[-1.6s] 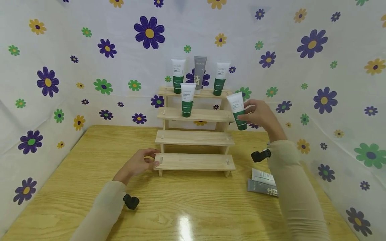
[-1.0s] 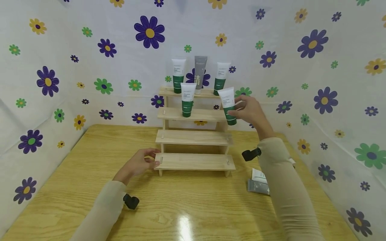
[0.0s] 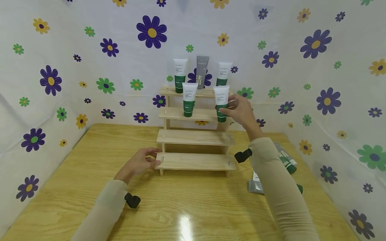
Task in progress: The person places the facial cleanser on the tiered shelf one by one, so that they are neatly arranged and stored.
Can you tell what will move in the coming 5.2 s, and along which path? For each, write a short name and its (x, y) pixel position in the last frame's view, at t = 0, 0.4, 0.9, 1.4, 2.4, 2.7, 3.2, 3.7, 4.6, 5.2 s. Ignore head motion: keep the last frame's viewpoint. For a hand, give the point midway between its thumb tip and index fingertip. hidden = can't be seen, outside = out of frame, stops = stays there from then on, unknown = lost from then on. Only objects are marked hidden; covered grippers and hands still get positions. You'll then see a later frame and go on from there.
white and green cleanser tube: (221, 104) (220, 103) (217, 102) (215, 101) stops
right hand: (224, 106) (221, 105) (219, 103) (217, 103) (215, 103) (215, 104) (214, 104) (218, 106) (238, 114) (256, 126)

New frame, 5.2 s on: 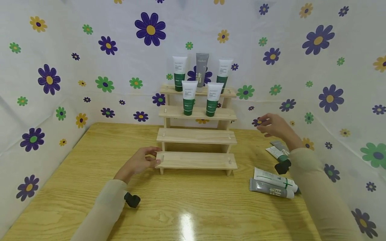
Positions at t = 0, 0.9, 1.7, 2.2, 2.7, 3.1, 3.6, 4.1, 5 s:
white and green cleanser tube: (279, 155) (279, 155) (276, 157) (275, 159) (275, 157) (269, 154) (263, 141) (258, 131) (244, 120)
right hand: (257, 124) (276, 149) (278, 156) (273, 155) (271, 155) (267, 150) (260, 139) (255, 129) (243, 117)

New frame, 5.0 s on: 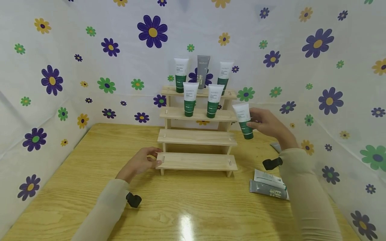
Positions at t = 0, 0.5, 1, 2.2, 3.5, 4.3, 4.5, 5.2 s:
white and green cleanser tube: (244, 121) (238, 120) (232, 119) (207, 121) (186, 123) (180, 124) stops
right hand: (244, 118) (238, 118) (232, 117) (209, 118) (189, 120) (184, 122) stops

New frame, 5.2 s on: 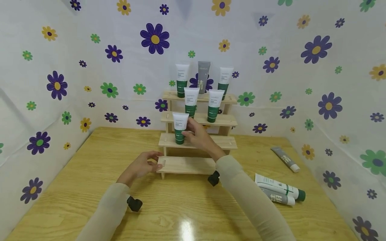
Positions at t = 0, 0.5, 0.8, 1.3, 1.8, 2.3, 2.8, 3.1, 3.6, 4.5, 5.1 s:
gray tube with white cap: (286, 159) (286, 159) (286, 159) (286, 159) (286, 159) (286, 159) (284, 158) (280, 158) (271, 143) (237, 124) (219, 124)
right hand: (182, 126) (193, 127) (219, 130) (264, 139) (280, 149) (287, 155) (288, 161) (284, 163) (272, 150) (233, 131) (216, 130)

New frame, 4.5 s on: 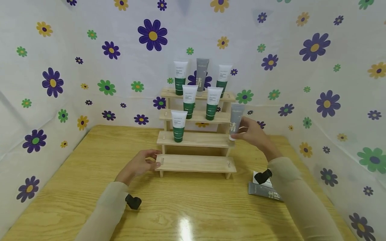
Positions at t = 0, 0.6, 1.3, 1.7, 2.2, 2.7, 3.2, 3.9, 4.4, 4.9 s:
gray tube with white cap: (235, 122) (218, 122) (203, 125) stops
white tube with green cap: (264, 180) (264, 180) (264, 180) (264, 180) (264, 180) (264, 180) (264, 180) (264, 180) (264, 180) (276, 184)
right hand: (232, 129) (214, 128) (201, 131) (199, 132) (198, 132) (199, 132) (201, 131) (237, 147) (263, 167) (276, 181)

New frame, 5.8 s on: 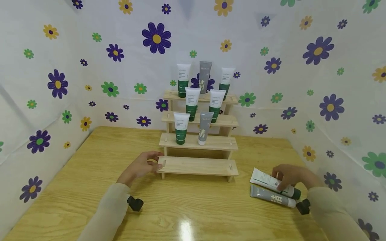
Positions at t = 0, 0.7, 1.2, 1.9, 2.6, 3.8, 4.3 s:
white tube with green cap: (275, 184) (259, 157) (262, 151) (251, 133) (240, 125) (231, 127) (232, 129)
right hand: (274, 182) (258, 160) (261, 152) (250, 134) (239, 126) (230, 128) (229, 129)

